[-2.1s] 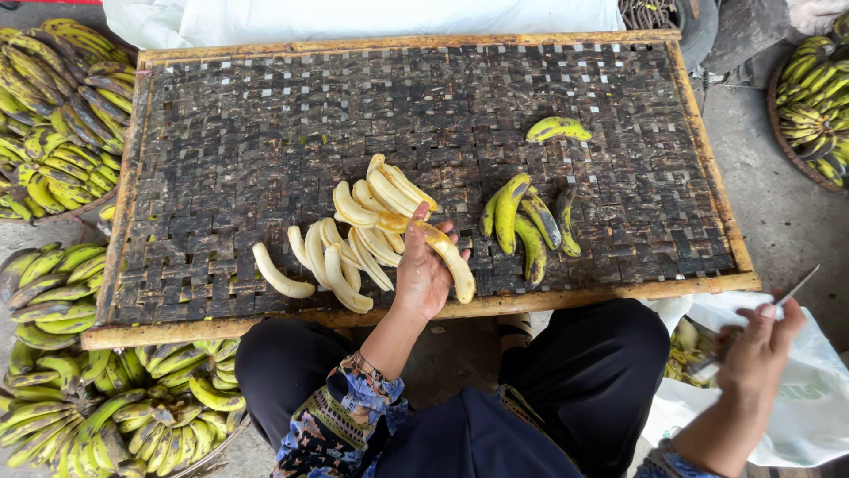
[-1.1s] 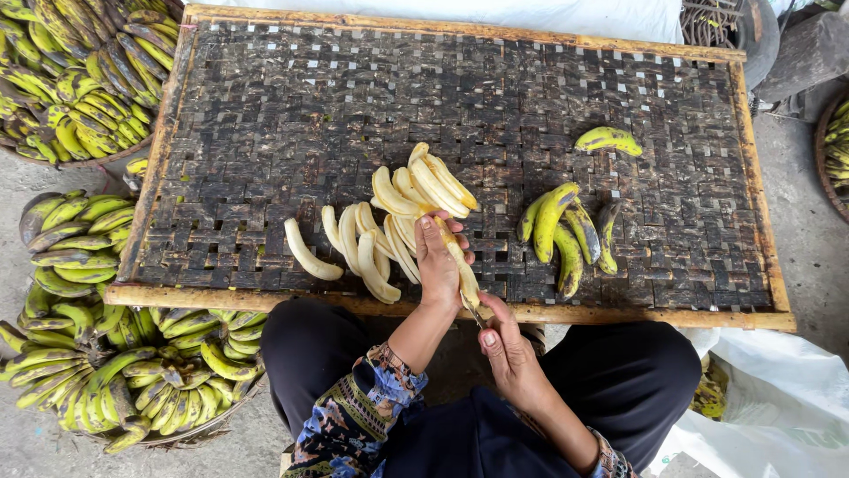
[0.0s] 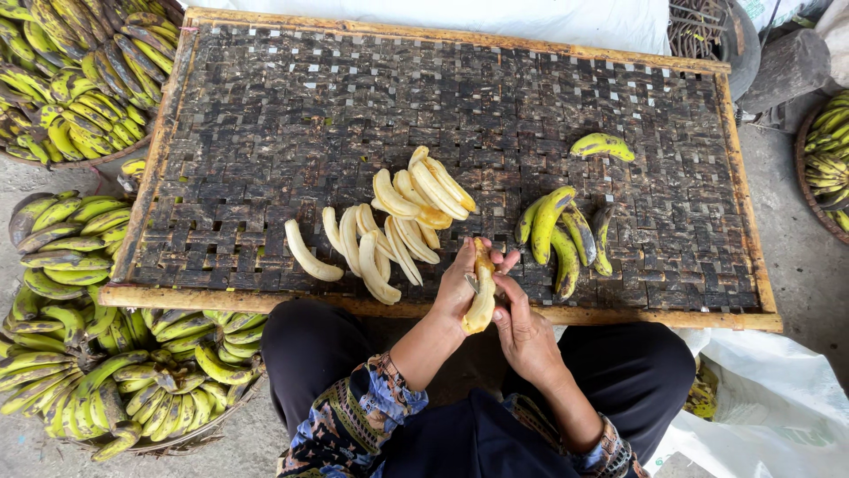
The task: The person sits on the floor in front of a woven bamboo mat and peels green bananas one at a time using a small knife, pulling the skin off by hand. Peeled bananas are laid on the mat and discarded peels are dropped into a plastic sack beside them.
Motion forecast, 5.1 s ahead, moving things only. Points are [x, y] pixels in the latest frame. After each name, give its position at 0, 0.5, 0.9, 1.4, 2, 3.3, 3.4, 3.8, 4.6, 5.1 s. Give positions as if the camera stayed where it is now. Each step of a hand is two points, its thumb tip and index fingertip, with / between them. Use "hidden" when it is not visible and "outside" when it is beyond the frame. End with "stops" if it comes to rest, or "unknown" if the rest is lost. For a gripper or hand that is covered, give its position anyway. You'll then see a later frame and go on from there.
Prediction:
small knife: [475, 284] [476, 261] [478, 246] [497, 268] [561, 182] [473, 291] [473, 290] [468, 287] [509, 251] [526, 252]
peeled banana: [484, 288] [485, 285] [487, 285] [481, 283] [469, 238] [479, 246] stops
green banana: [545, 223] [545, 223] [545, 223] [545, 223] [539, 223] [457, 256] [458, 257] [472, 257] [502, 296] [497, 286]
left hand: [467, 239]/[485, 248] [472, 233]/[486, 242] [473, 237]/[490, 241] [462, 241]/[488, 239] [469, 239]/[462, 227] [446, 226]/[443, 230] [446, 228]/[443, 229] [459, 226]/[471, 218] [496, 269]/[504, 264] [481, 263]/[487, 263]
right hand: [494, 309]/[502, 275] [498, 290]/[506, 260] [499, 283]/[508, 255] [505, 284]/[493, 249] [540, 198]/[568, 189] [470, 300]/[475, 259] [468, 300]/[476, 262] [479, 297]/[488, 272] [505, 264]/[522, 241] [512, 258]/[513, 251]

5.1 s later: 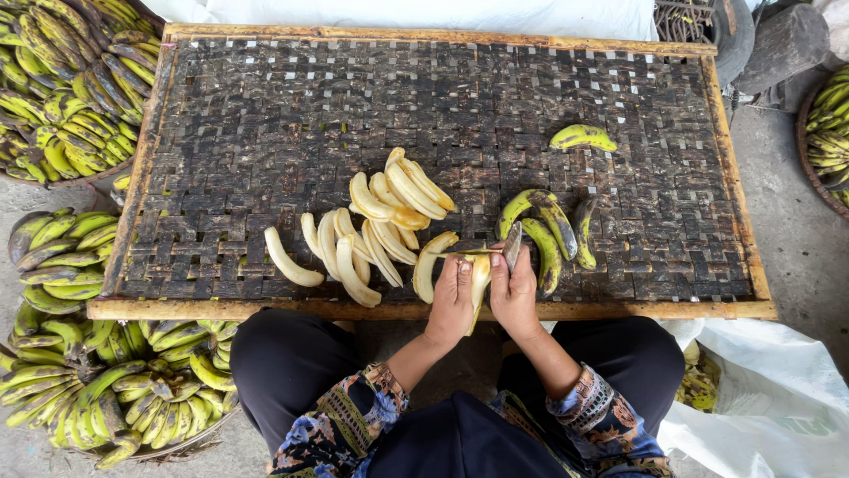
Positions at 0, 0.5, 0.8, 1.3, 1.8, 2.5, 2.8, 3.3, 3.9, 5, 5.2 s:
small knife: [512, 250] [575, 250] [761, 298] [751, 378] [533, 290] [836, 353] [744, 401] [604, 313] [457, 315] [445, 287] [450, 277]
green banana: [478, 285] [428, 258] [435, 266] [452, 276] [476, 286] [433, 255] [429, 254] [427, 260] [435, 264] [454, 282] [461, 291]
banana peel strips: hidden [514, 250] [692, 267] [702, 378] [700, 369] hidden hidden hidden hidden hidden hidden
banana peel piece: hidden hidden hidden hidden [491, 256] [781, 317] [718, 370] hidden hidden hidden hidden
left hand: [467, 262]/[474, 262] [408, 227]/[420, 229] [420, 235]/[425, 232] [429, 240]/[456, 253] [464, 259]/[482, 273] [426, 227]/[425, 200] [390, 218]/[414, 207] [394, 219]/[406, 216] [393, 229]/[405, 226] [420, 238]/[432, 239] [435, 242]/[449, 245]
right hand: [498, 256]/[499, 249] [562, 238]/[558, 233] [751, 281]/[760, 282] [752, 348]/[773, 365] [522, 303]/[523, 287] [779, 333]/[797, 330] [778, 366]/[768, 370] [652, 286]/[626, 258] [463, 331]/[464, 291] [468, 314]/[469, 279] [474, 308]/[475, 273]

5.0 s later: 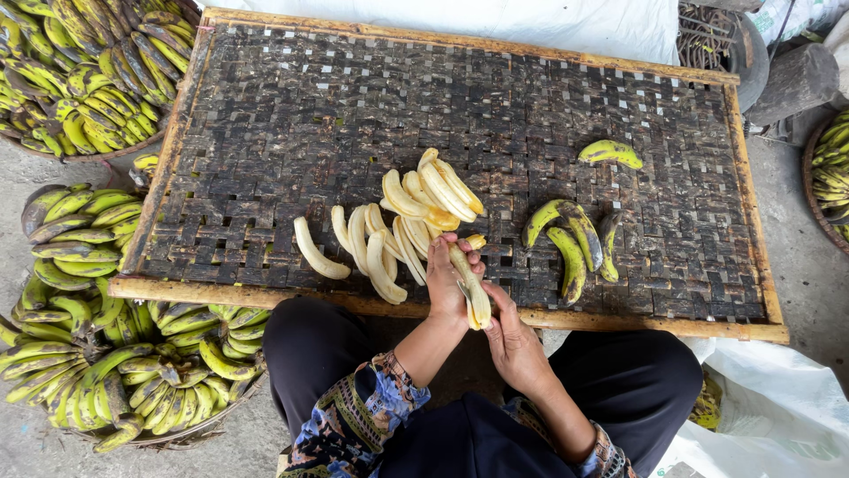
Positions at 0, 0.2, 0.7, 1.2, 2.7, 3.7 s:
small knife: [464, 289] [468, 280] [482, 266] [537, 282] [471, 295] [515, 266]
green banana: [472, 285] [479, 295] [488, 307] [497, 314] [470, 235] [470, 235]
dark-streaked green banana: [586, 239] [586, 239] [586, 239] [586, 239] [447, 257] [479, 281]
left hand: [440, 240]/[452, 241] [454, 245]/[468, 249] [489, 259]/[494, 264] [477, 270]/[503, 276] [430, 222]/[429, 228] [480, 245]/[491, 253]
right hand: [486, 318]/[489, 283] [491, 313]/[494, 278] [507, 296]/[510, 266] [538, 289]/[518, 249] [481, 307]/[481, 265] [523, 280]/[523, 260]

